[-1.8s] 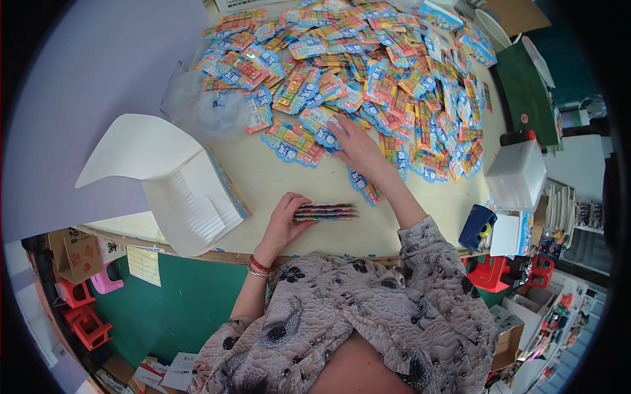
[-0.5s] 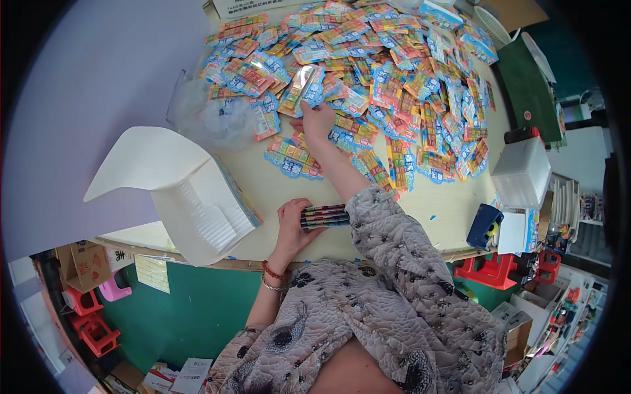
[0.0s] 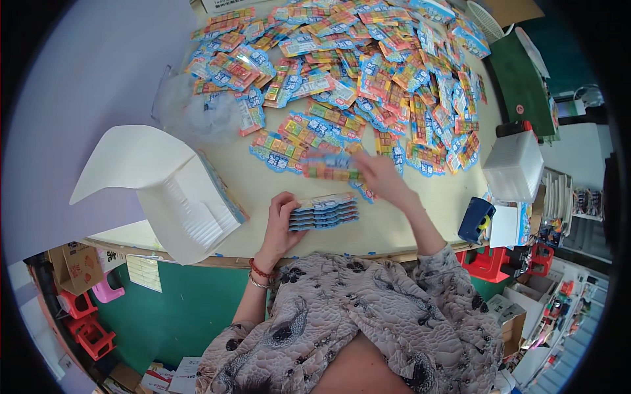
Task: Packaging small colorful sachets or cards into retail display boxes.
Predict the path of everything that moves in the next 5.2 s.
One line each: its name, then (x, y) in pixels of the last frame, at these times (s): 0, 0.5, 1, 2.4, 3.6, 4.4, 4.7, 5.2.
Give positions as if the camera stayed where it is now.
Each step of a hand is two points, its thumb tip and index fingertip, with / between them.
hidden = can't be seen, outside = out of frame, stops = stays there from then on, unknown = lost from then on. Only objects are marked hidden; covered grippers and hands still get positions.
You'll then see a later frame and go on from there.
stack of colorful candy sachets: (323, 212) (321, 211) (323, 215) (324, 220) (329, 232) (334, 230) (335, 215) (329, 215)
left hand: (311, 229)/(299, 205) (311, 232)/(301, 191) (311, 236)/(302, 198) (314, 241)/(306, 201) (320, 251)/(312, 211) (322, 253)/(298, 195) (327, 239)/(289, 182) (318, 239)/(294, 186)
right hand: (356, 167)/(352, 161) (313, 124)/(320, 124) (301, 81)/(305, 77) (428, 154)/(423, 147) (325, 137)/(342, 122) (370, 243)/(367, 203) (374, 225)/(371, 186) (367, 211)/(361, 185)

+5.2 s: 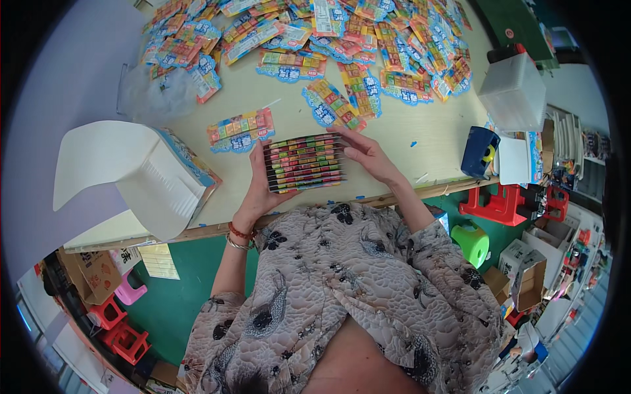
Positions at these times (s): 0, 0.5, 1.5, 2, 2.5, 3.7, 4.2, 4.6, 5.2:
stack of colorful candy sachets: (304, 163) (309, 162) (161, 192) (178, 180) (189, 174) (197, 175) (189, 183) stops
colorful candy sachet with blue edge: (241, 131) (241, 131) (241, 131) (241, 131) (241, 131) (241, 131) (241, 131) (245, 130) (266, 83)
candy sachet with white label: (328, 17) (328, 17) (328, 17) (328, 17) (328, 17) (328, 17) (328, 14) (346, 40) (384, 28)
left hand: (300, 191)/(259, 139) (303, 192)/(265, 137) (179, 216)/(134, 191) (192, 203)/(153, 174) (202, 203)/(159, 172) (203, 208)/(173, 158) (272, 155)/(251, 116) (293, 96)/(261, 75) (333, 65)/(313, 53)
right hand: (344, 151)/(334, 125) (340, 150)/(333, 128) (176, 159)/(150, 156) (209, 176)/(201, 171) (217, 167)/(213, 170) (259, 100)/(250, 84) (318, 24)/(368, 13) (350, 54)/(369, 27) (394, 32)/(405, 22)

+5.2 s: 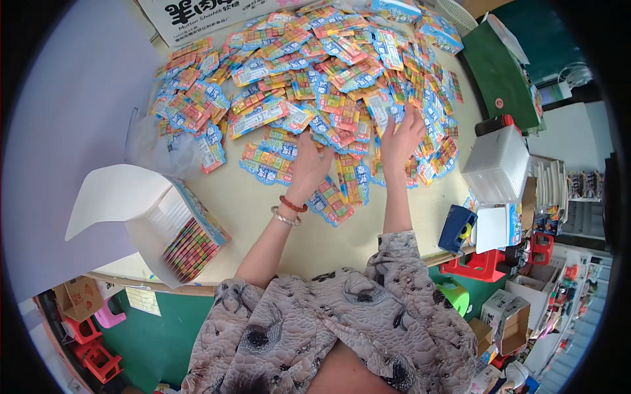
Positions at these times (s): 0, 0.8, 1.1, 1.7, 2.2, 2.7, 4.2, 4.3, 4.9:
stack of colorful candy sachets: hidden (325, 127) (321, 150) (281, 202) (277, 219) (278, 217) (303, 237) (303, 240) (296, 242)
candy sachet with white label: (383, 113) (375, 137) stops
left hand: (331, 149)/(314, 134) (334, 134)/(320, 134) (323, 156)/(307, 150) (278, 214)/(277, 202) (280, 225)/(272, 204) (284, 224)/(269, 194) (283, 248)/(284, 209) (283, 248)/(283, 211) (292, 225)/(291, 208)
right hand: (391, 118)/(403, 109) (342, 144)/(342, 131) (354, 155)/(354, 137) (313, 221)/(316, 204) (329, 206)/(337, 201) (337, 226)/(336, 218) (328, 243)/(329, 216) (330, 246)/(329, 222) (314, 254)/(307, 237)

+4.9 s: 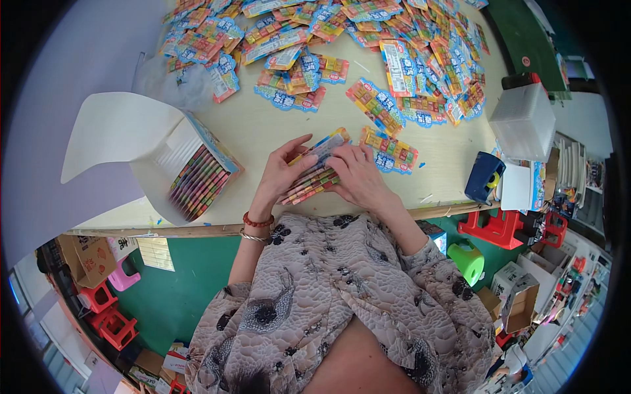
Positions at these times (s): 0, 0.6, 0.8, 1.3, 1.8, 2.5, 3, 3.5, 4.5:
stack of colorful candy sachets: (314, 174) (317, 177) (317, 171) (307, 154) (315, 142) (317, 157) (320, 177) stops
left hand: (310, 154)/(308, 139) (311, 160)/(299, 164) (309, 160)/(301, 145) (310, 177)/(268, 134) (302, 165)/(300, 132) (305, 173)/(305, 148) (303, 189)/(303, 160) (306, 190)/(292, 145) (299, 195)/(299, 152)
right hand: (333, 188)/(326, 167) (341, 182)/(335, 165) (336, 172)/(325, 150) (317, 161)/(317, 121) (373, 47)/(368, 22) (368, 133)/(363, 106) (361, 93)/(381, 88) (331, 129)/(333, 124) (345, 125)/(329, 94)

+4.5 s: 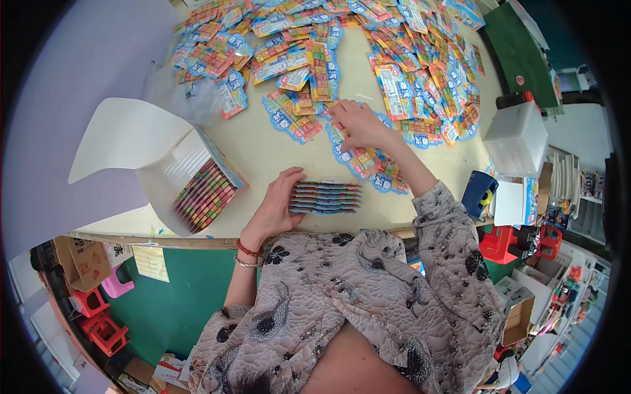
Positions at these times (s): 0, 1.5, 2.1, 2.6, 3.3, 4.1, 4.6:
stack of colorful candy sachets: (324, 197) (316, 189) (314, 187) (312, 189) (320, 192) (315, 189) (314, 188)
left hand: (301, 212)/(303, 170) (312, 214)/(291, 174) (309, 212)/(284, 165) (314, 215)/(280, 159) (317, 216)/(291, 161) (307, 217)/(283, 165) (307, 217)/(276, 159)
right hand: (345, 145)/(331, 115) (331, 81)/(339, 75) (313, 80)/(330, 78) (325, 144)/(323, 140) (355, 180)/(335, 166) (362, 174)/(345, 151) (354, 179)/(345, 152)

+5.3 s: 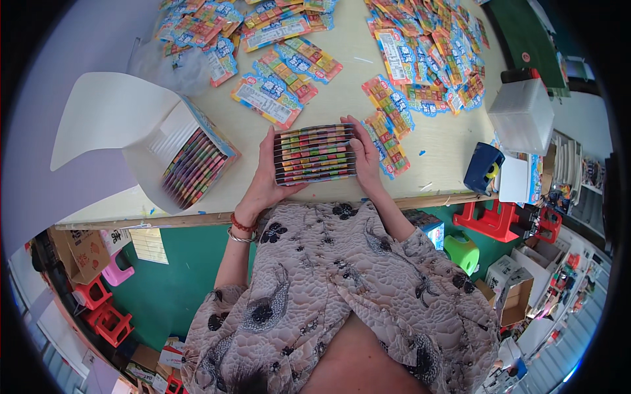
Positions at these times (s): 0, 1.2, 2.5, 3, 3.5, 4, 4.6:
white cardboard display box: (181, 156) (181, 156) (181, 156) (185, 158) (311, 120) (315, 128) (312, 128)
stack of colorful candy sachets: (194, 168) (194, 168) (194, 168) (202, 180) (303, 149) (304, 155) (301, 156)
stack of colorful candy sachets: (314, 154) (242, 178) (163, 137) (163, 146) (314, 92) (318, 104) (322, 98)
left hand: (308, 185)/(272, 126) (253, 204)/(217, 161) (176, 150)/(152, 126) (162, 181)/(160, 168) (270, 113)/(266, 88) (271, 147)/(264, 110) (289, 166)/(276, 132)
right hand: (352, 138)/(349, 117) (306, 175)/(281, 125) (203, 104)/(172, 93) (223, 127)/(219, 110) (365, 138)/(377, 141) (312, 69)/(304, 65) (291, 86)/(294, 76)

